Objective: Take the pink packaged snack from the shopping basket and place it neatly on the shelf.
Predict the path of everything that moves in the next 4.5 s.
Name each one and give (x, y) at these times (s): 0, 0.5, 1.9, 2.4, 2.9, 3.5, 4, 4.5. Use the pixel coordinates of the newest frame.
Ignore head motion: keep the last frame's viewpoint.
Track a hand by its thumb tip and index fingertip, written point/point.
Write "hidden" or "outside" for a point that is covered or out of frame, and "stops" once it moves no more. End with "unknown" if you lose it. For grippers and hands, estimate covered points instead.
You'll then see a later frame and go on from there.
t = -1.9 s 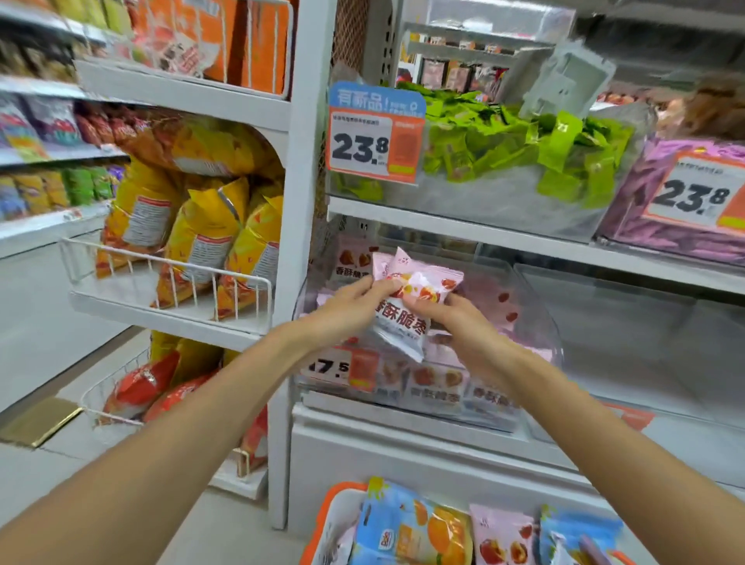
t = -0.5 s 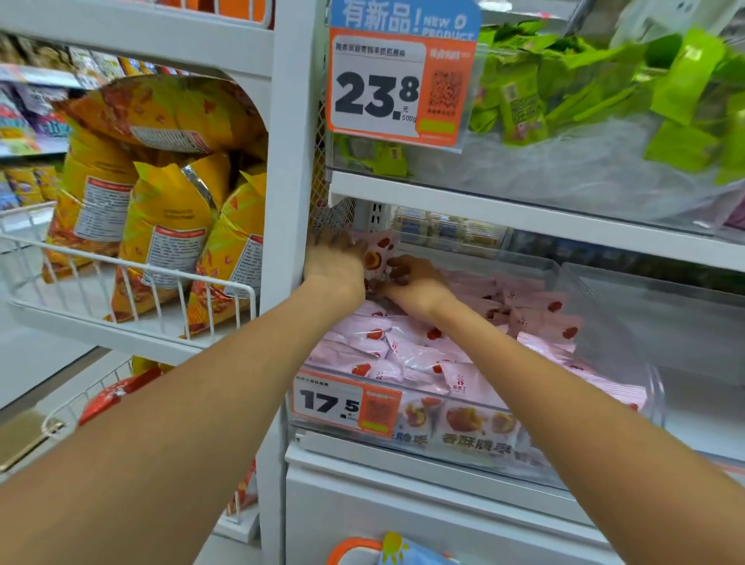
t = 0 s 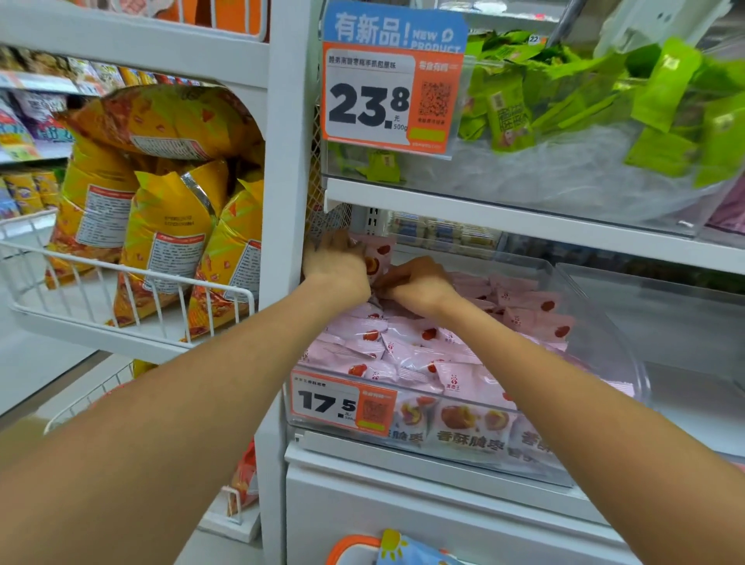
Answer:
left hand: (359, 280)/(362, 235) (370, 301)/(363, 273) outside outside outside outside outside outside
right hand: (379, 293)/(368, 286) (418, 309)/(410, 305) outside outside outside outside outside outside

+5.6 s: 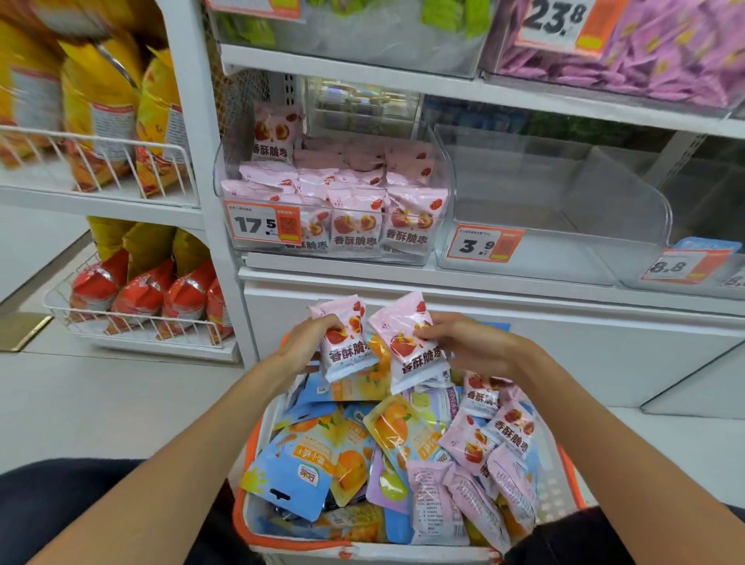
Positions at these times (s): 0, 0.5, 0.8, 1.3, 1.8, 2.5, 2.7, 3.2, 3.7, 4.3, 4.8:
pink jujube snack packets: (345, 338) (325, 265) (323, 254) (325, 190) (268, 131) (276, 143) (280, 153) (280, 152) (274, 155) (271, 155) (257, 151)
pink jujube snack packet: (410, 340) (368, 254) (353, 232) hidden hidden hidden hidden hidden hidden hidden hidden
left hand: (343, 326)/(341, 338) (338, 249)/(341, 266) (329, 221)/(346, 246) (313, 205)/(324, 210) (277, 122)/(262, 130) (247, 153)/(248, 103) (256, 143)/(257, 109) (256, 144)/(255, 95) (251, 153)/(247, 130) (238, 143)/(257, 92) (305, 229)/(311, 215)
right hand: (409, 335)/(407, 337) (366, 245)/(357, 247) (364, 212)/(363, 211) (314, 190)/(334, 171) (265, 150)/(283, 121) (273, 172)/(270, 154) (301, 144)/(305, 140) (308, 158)/(306, 152) (299, 166)/(302, 153) (305, 166)/(297, 160) (361, 254)/(350, 251)

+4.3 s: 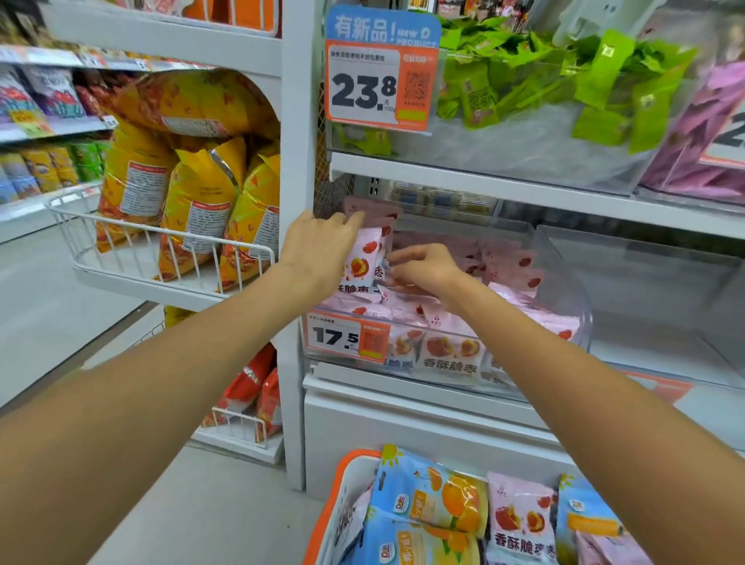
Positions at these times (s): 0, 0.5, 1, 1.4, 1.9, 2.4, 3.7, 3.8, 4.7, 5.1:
pink jujube snack packets: hidden hidden outside outside outside outside outside outside (555, 538) (477, 522)
pink jujube snack packet: outside outside outside outside outside outside outside outside (436, 553) outside
left hand: (329, 248)/(358, 198) (400, 362)/(406, 342) outside outside outside outside outside outside (421, 523)/(413, 556) (441, 529)/(450, 538)
right hand: (396, 274)/(387, 265) (469, 403)/(453, 396) outside outside outside outside outside outside (560, 531)/(553, 531) (495, 513)/(481, 506)

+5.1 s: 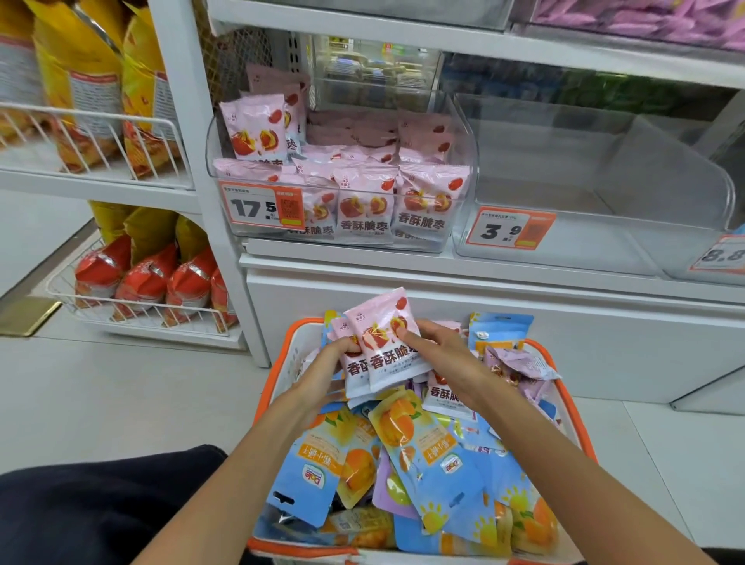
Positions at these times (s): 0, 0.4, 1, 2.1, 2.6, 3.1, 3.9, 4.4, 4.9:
pink jujube snack packets: (387, 338) (375, 295) (349, 118) (360, 89) (333, 88) (339, 90) (334, 95) (328, 88) (328, 88)
left hand: (360, 348)/(368, 353) (389, 296)/(394, 291) (361, 96)/(371, 112) (303, 98)/(296, 80) (322, 100)/(293, 82) (322, 93)/(318, 71) (315, 83)/(318, 84) (318, 98)/(309, 89) (358, 284)/(357, 274)
right hand: (397, 326)/(390, 328) (388, 287)/(387, 279) (341, 115)/(328, 136) (346, 94)/(358, 97) (311, 94)/(339, 95) (338, 112)/(370, 81) (339, 119)/(336, 83) (349, 113)/(351, 92) (392, 283)/(382, 281)

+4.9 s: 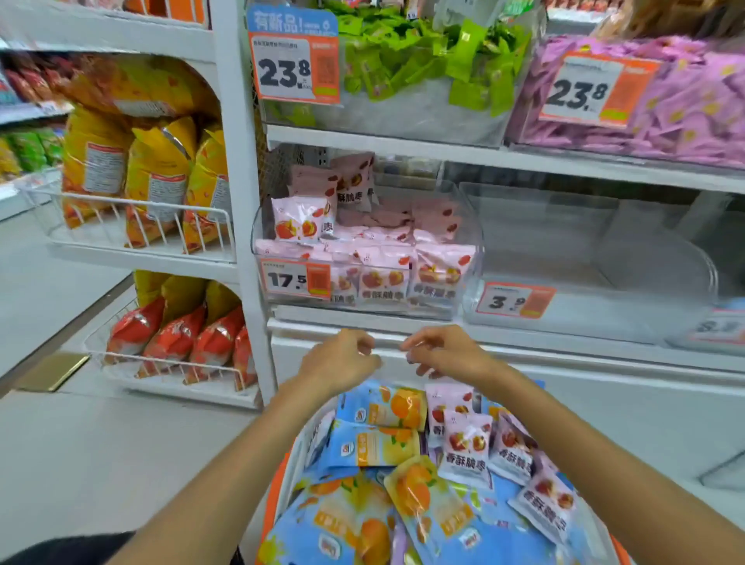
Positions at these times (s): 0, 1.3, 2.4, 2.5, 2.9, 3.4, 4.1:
pink jujube snack packets: (467, 447) (419, 456) (375, 402) (370, 392) (400, 397) (404, 254) (361, 194)
left hand: (379, 357)/(377, 346) (423, 470)/(412, 460) (384, 395)/(375, 398) (371, 390)/(364, 390) (384, 371)/(376, 387) (389, 254)/(387, 240) (346, 195)/(330, 164)
right hand: (410, 356)/(401, 354) (434, 474)/(427, 461) (435, 402)/(432, 405) (440, 399)/(437, 407) (422, 377)/(406, 387) (414, 250)/(409, 241) (354, 198)/(372, 189)

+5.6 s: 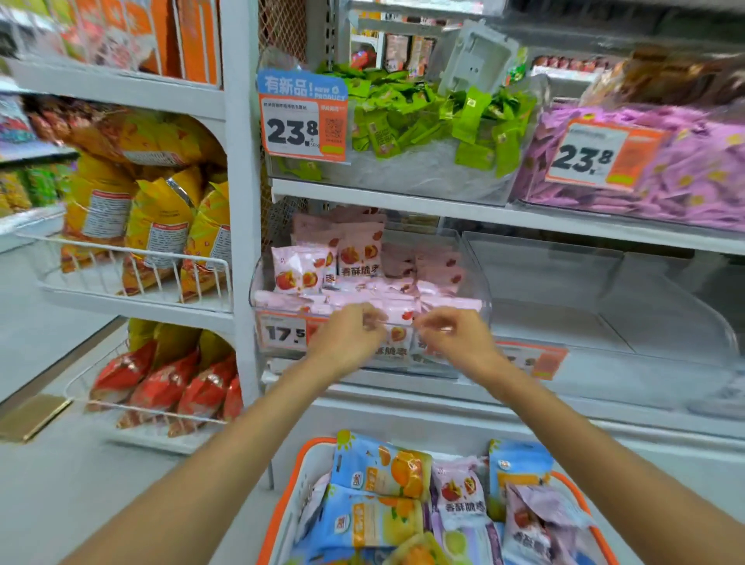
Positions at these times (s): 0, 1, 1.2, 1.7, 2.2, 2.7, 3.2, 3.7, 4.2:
pink jujube snack packet: (459, 489) (450, 502) (455, 507) (429, 529) (424, 523) (425, 512) (398, 517) (404, 479) (391, 395)
pink jujube snack packet: (552, 506) (552, 506) (552, 506) (549, 514) (500, 502) (432, 507) (401, 513) hidden hidden
pink jujube snack packet: (530, 534) (530, 534) (530, 534) (530, 534) (530, 534) (530, 534) (517, 563) (463, 481) (409, 406)
left hand: (387, 328)/(390, 320) (377, 533)/(388, 501) (428, 506)/(417, 489) (420, 510)/(418, 519) (415, 512)/(415, 506) (418, 490)/(423, 502) (388, 497)/(392, 510) (407, 456)/(408, 477) (401, 360)/(399, 359)
right hand: (425, 334)/(411, 330) (478, 518)/(471, 476) (455, 526)/(464, 493) (565, 550)/(557, 498) (509, 500)/(512, 513) (445, 492)/(442, 486) (502, 556)/(516, 559) (450, 450)/(444, 452) (407, 370)/(403, 370)

